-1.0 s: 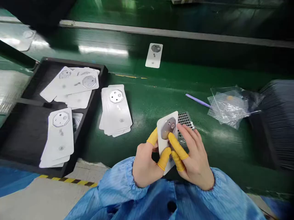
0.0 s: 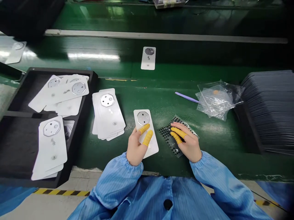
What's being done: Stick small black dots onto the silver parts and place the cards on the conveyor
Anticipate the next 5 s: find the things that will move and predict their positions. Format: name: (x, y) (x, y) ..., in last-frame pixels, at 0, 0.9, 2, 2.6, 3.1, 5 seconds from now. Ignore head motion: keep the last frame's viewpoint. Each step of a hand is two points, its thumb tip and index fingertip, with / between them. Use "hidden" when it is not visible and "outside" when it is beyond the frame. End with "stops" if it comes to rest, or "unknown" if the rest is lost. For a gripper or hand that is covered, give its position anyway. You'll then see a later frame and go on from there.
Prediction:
white card with silver disc: (146, 133) (159, 141) (164, 139) (164, 135) (160, 144) (153, 114)
clear sheet of black dots: (177, 136) (169, 126) (160, 123) (160, 123) (160, 123) (182, 122)
left hand: (151, 131)/(150, 125) (161, 140)/(164, 142) (167, 150)/(165, 127) (166, 150)/(167, 138) (159, 134)/(160, 130) (171, 115)/(165, 107)
right hand: (174, 134)/(170, 129) (168, 139)/(163, 134) (176, 139)/(173, 129) (165, 146)/(166, 127) (169, 137)/(174, 116) (187, 126)/(185, 125)

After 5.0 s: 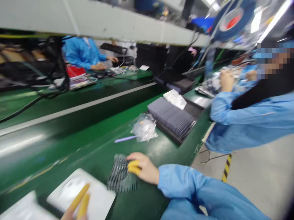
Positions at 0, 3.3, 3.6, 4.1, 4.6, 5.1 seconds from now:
white card with silver disc: (83, 197) (101, 210) (121, 213) (135, 209) (136, 203) (120, 215)
clear sheet of black dots: (122, 173) (122, 190) (122, 183) (114, 188) (117, 181) (116, 182)
left hand: (104, 180)/(99, 174) outside outside/(113, 214) (116, 210)/(123, 202) (120, 204)/(124, 200) outside
right hand: (129, 171)/(130, 170) (131, 209)/(123, 198) (134, 193)/(127, 193) (124, 206)/(114, 208) (123, 199)/(119, 195) (122, 194)/(117, 191)

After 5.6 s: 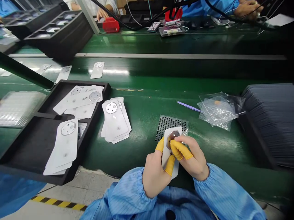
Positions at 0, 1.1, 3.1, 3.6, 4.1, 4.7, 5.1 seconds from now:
white card with silver disc: (171, 152) (111, 119) stops
white card with silver disc: (97, 70) (97, 70) hidden hidden (161, 135) (167, 145) (162, 141)
left hand: (173, 160)/(170, 146) (117, 121)/(103, 109) unknown

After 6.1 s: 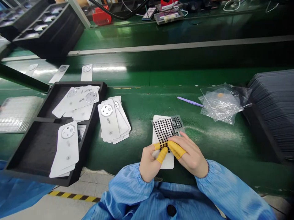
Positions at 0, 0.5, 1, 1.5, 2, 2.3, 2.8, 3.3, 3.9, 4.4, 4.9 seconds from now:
white card with silver disc: (163, 142) (159, 141) (164, 146) (167, 146) (168, 146) (171, 152) (169, 155) (138, 139) (104, 121) stops
clear sheet of black dots: (168, 131) (168, 132) (172, 123) (172, 123) (172, 123) (172, 123) (172, 123) (172, 123) (170, 132) stops
left hand: (170, 148)/(170, 146) (164, 147)/(166, 146) (162, 159)/(154, 140) (170, 163)/(166, 143) (169, 157)/(162, 138) (169, 150)/(170, 143) (167, 143)/(169, 147) (130, 127)/(130, 131) (94, 113)/(82, 109) (170, 146)/(169, 143) (169, 150)/(171, 146)
right hand: (176, 149)/(168, 144) (173, 140)/(169, 137) (176, 139)/(176, 133) (173, 148)/(168, 134) (176, 139)/(178, 122) (178, 136)/(179, 118) (172, 146)/(174, 121) (169, 145)/(171, 125) (177, 143)/(174, 136) (177, 146)/(173, 138) (176, 149)/(168, 145)

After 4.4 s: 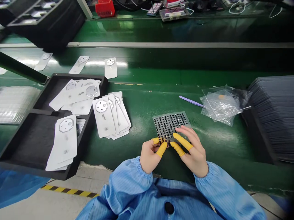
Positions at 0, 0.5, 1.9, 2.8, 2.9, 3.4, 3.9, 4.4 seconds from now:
white card with silver disc: (111, 68) (111, 68) (122, 39) (175, 137) (175, 136) (178, 136) (176, 138) (177, 142)
left hand: (171, 143)/(169, 141) (169, 148)/(171, 144) (138, 65)/(134, 67) (178, 155)/(179, 137) (177, 155)/(177, 133) (182, 156)/(178, 134) (183, 162)/(169, 135) (177, 142)/(175, 133)
right hand: (177, 144)/(174, 136) (176, 147)/(169, 143) (184, 139)/(183, 133) (179, 149)/(180, 133) (175, 151)/(178, 131) (180, 150)/(184, 129) (181, 153)/(181, 133) (186, 140)/(194, 120)

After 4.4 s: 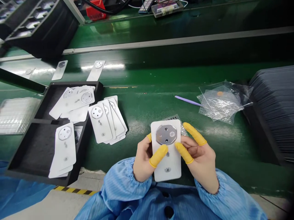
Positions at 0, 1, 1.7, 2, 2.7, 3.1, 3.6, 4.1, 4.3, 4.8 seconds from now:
white card with silver disc: (166, 150) (125, 142) (163, 166) (163, 159) (158, 147) (163, 146) (166, 150) (153, 156) (115, 134) (99, 124)
clear sheet of black dots: (175, 122) (166, 131) (165, 135) (167, 131) (165, 127) (165, 127) (165, 127) (165, 127) (167, 133) (165, 131)
left hand: (168, 148)/(167, 137) (126, 134)/(117, 127) (166, 149)/(169, 149) (166, 148)/(167, 148) (156, 151)/(157, 141) (161, 155)/(165, 149) (165, 150)/(165, 140) (149, 140)/(152, 139) (112, 123)/(112, 122) (143, 140)/(143, 135)
right hand: (179, 144)/(186, 124) (175, 144)/(171, 138) (173, 147)/(165, 142) (172, 148)/(163, 142) (170, 148)/(163, 140) (174, 154)/(160, 146) (171, 151)/(166, 135) (165, 148)/(167, 131) (169, 147)/(167, 135) (170, 144)/(166, 137)

